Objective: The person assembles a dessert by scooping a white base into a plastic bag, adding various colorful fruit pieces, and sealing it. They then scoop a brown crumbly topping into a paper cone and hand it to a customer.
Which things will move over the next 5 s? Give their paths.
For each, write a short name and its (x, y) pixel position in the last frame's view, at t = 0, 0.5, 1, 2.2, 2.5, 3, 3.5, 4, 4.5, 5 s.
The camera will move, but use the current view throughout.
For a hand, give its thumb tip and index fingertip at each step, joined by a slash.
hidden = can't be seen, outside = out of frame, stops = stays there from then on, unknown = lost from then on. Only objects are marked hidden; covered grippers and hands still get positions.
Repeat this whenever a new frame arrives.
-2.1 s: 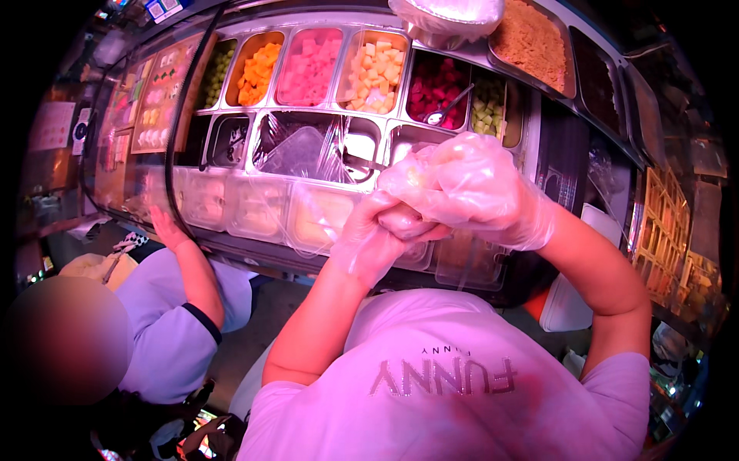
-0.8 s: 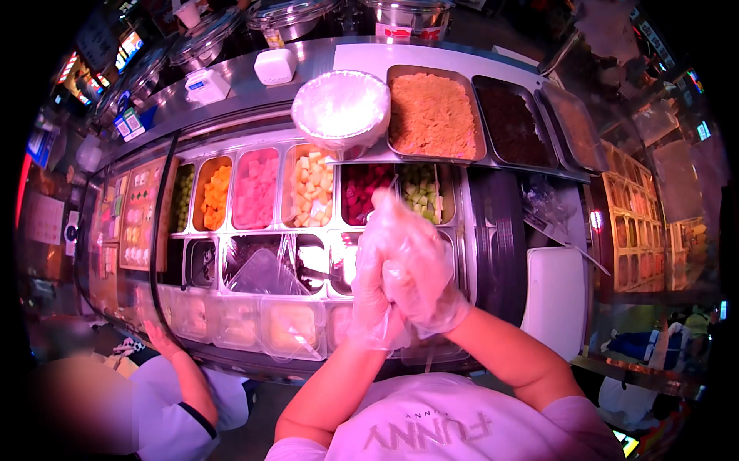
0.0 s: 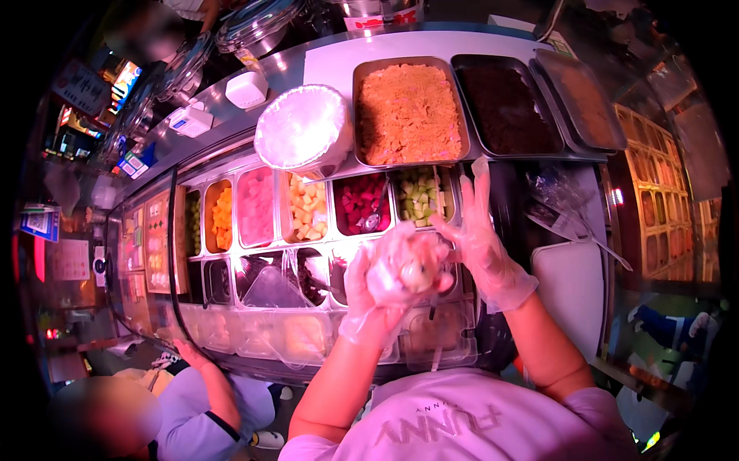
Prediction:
filled rice dough ball: (410, 265) (390, 351) (368, 378) (334, 413) (350, 394) (396, 311) (414, 197) (425, 85) stops
metal tray of brown crumbly topping: (410, 112) (410, 112) (410, 112) (410, 112) (410, 112) (410, 112) (410, 112) (410, 112) (406, 102) (403, 89)
left hand: (358, 246)/(404, 230) (349, 331)/(394, 315) (327, 360)/(367, 336) (293, 422)/(316, 383) (302, 396)/(331, 362) (361, 315)/(381, 260) (463, 110)/(442, 59) (427, 165)/(437, 210) (393, 136)/(404, 137) (387, 120)/(398, 117)
right hand: (497, 248)/(476, 172) (400, 171)/(412, 143) (383, 144)/(403, 141) (481, 92)/(472, 74) (535, 101)/(527, 86) (420, 160)/(434, 148) (513, 195)/(521, 191) (522, 179)/(528, 174) (463, 189)/(454, 183) (439, 153)/(442, 151)

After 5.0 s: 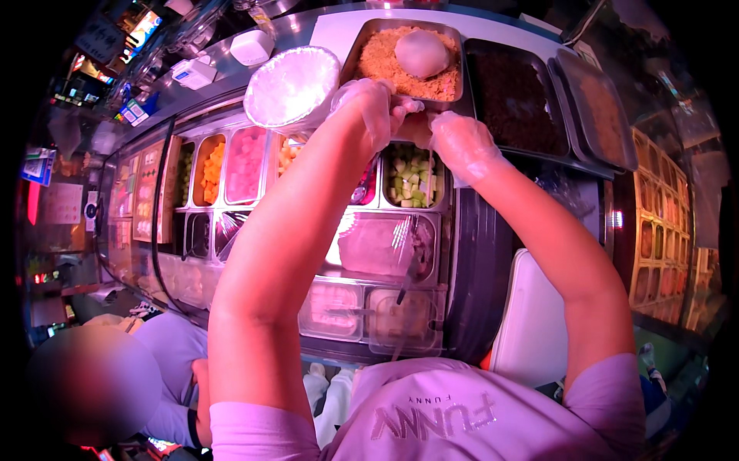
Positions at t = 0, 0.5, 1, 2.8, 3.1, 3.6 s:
filled rice dough ball: (421, 53) (421, 53) (421, 53) (421, 53) (407, 67) (412, 68)
tan paper wrapper: (413, 129) (417, 130) (427, 133) (300, 91) (296, 77) (296, 77)
left hand: (386, 93)/(398, 92) (389, 86)/(398, 91) (390, 79)/(403, 82) (309, 103)/(323, 94) (362, 62)/(368, 38) (388, 46)/(383, 40)
right hand: (436, 135)/(440, 133) (440, 138)/(444, 137) (458, 131)/(453, 127) (397, 21)/(429, 34) (417, 47)/(424, 54) (387, 23)/(406, 35)

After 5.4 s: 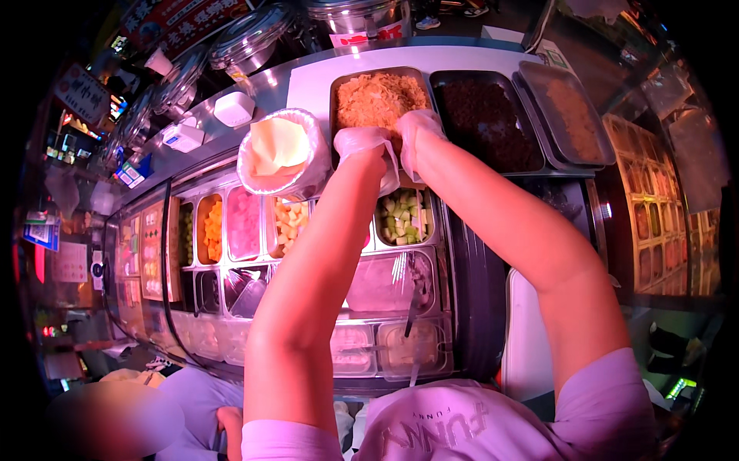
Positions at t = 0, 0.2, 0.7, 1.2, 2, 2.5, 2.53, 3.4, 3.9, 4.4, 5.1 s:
filled rice dough ball: (379, 106) (382, 100) (365, 105) (371, 109) (365, 108) (367, 106) (366, 106) (369, 105) (369, 102) (362, 101) (279, 60)
left hand: (393, 129)/(389, 138) (375, 123)/(376, 122) (362, 149)/(350, 136) (337, 95)/(352, 100) (339, 102)/(349, 105) (350, 90)/(362, 95) (352, 92)/(363, 98) (334, 105)/(350, 124) (319, 86)/(340, 92) (376, 99)/(345, 100) (254, 60)/(285, 46)
right hand: (391, 120)/(390, 120) (400, 110)/(395, 110) (370, 88)/(381, 90) (381, 77)/(378, 79) (388, 80)/(387, 98) (373, 83)/(376, 91) (372, 85)/(374, 93) (373, 92)/(389, 110) (405, 79)/(385, 73) (402, 65)/(395, 82) (353, 28)/(351, 43)

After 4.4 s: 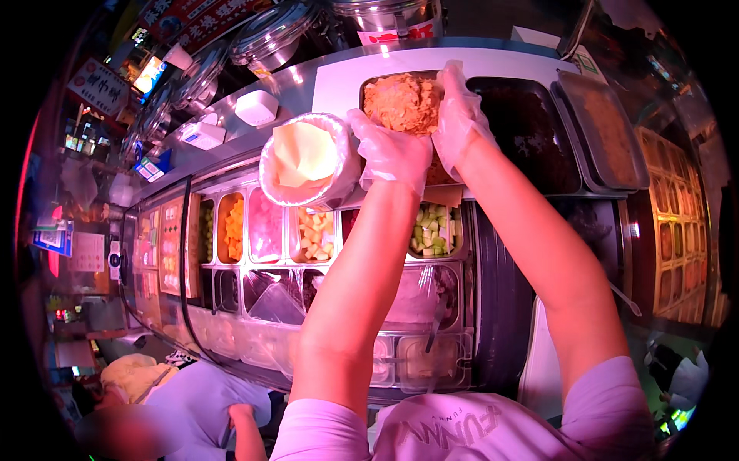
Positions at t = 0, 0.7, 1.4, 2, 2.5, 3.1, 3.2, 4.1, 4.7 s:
filled rice dough ball: (402, 104) (313, 54) (323, 155) (312, 161) (312, 161) (320, 151) (319, 142) (312, 153) (239, 120)
tan paper wrapper: (303, 154) (303, 154) (303, 154) (303, 154) (303, 154) (320, 165) (319, 157) (309, 163) (239, 141)
clear plastic bag: (306, 160) (312, 163) (317, 166) (294, 171) (297, 166) (297, 157) (297, 148) (315, 152) (204, 125)
left hand: (419, 104)/(382, 101) (284, 54)/(318, 39) (302, 128)/(309, 129) (287, 134)/(286, 120) (291, 126)/(282, 129) (309, 118)/(307, 117) (310, 108)/(306, 105) (260, 144)/(256, 146) (93, 140)/(137, 66)
right hand: (447, 68)/(437, 84) (396, 24)/(391, 39) (357, 134)/(349, 123) (336, 111)/(335, 111) (342, 117)/(340, 109) (332, 88)/(324, 84) (330, 82)/(326, 78) (346, 141)/(350, 138) (253, 20)/(267, 19)

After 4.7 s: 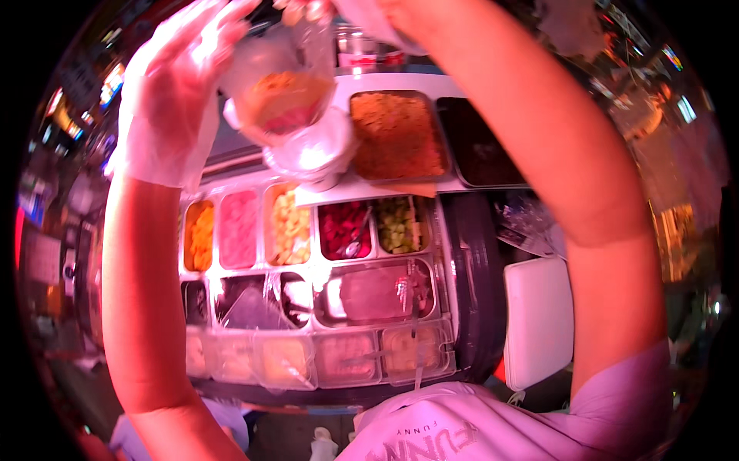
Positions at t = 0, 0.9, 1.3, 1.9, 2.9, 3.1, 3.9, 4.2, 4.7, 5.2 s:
filled rice dough ball: (283, 97) (237, 366) (244, 427) hidden (104, 405) stops
tan paper wrapper: (283, 113) (243, 401) outside hidden (98, 422) stops
clear plastic bag: (281, 83) (237, 431) (241, 437) hidden (91, 415) stops
clear plastic container lid: (285, 361) (285, 361) (285, 361) (285, 361) (285, 361) (285, 361) (285, 361) (285, 361) (289, 339) (301, 354)
left hand: (157, 61)/(206, 21) outside outside outside (385, 423)/(381, 408) (405, 434)/(403, 435) (381, 431)/(380, 440) (342, 403)/(340, 404) (263, 362)/(249, 368) (290, 357)/(280, 350)
right hand: (287, 24)/(296, 27) (358, 454)/(365, 449) outside/(370, 459) outside/(342, 453) outside/(359, 460) (419, 451)/outside (430, 442)/(456, 434) (418, 424)/(441, 421) (300, 446)/(286, 432) (236, 368)/(238, 361)

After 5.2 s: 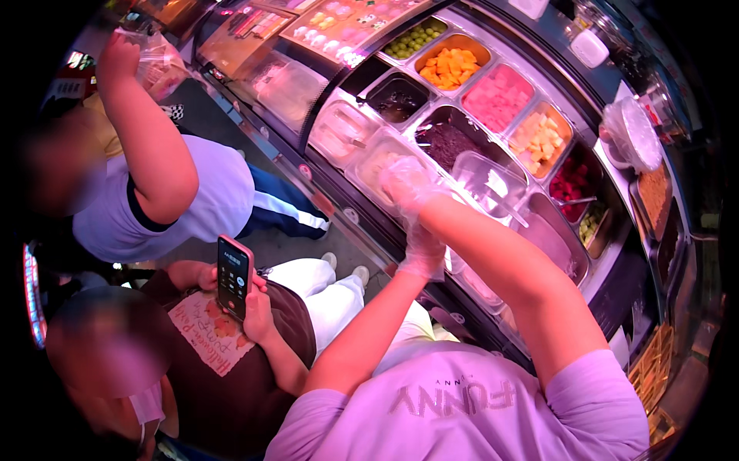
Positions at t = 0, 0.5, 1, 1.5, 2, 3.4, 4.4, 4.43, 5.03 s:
clear plastic container lid: (453, 230) (451, 234) (452, 224) (440, 224) (414, 212) (412, 209) (418, 204) (420, 205) (422, 208)
left hand: (445, 224)/(445, 209) (445, 239)/(444, 230) (446, 240)/(446, 228) (431, 235)/(439, 213) (395, 182)/(401, 172) (379, 208)/(378, 202) (387, 192)/(387, 182) (386, 191)/(386, 180) (313, 182)/(276, 178)
right hand: (388, 181)/(391, 177) (403, 181)/(401, 176) (403, 167)/(402, 165) (422, 149)/(406, 141) (384, 111)/(379, 103) (285, 57)/(278, 53) (395, 93)/(384, 91) (404, 98)/(393, 95) (421, 281)/(427, 274)

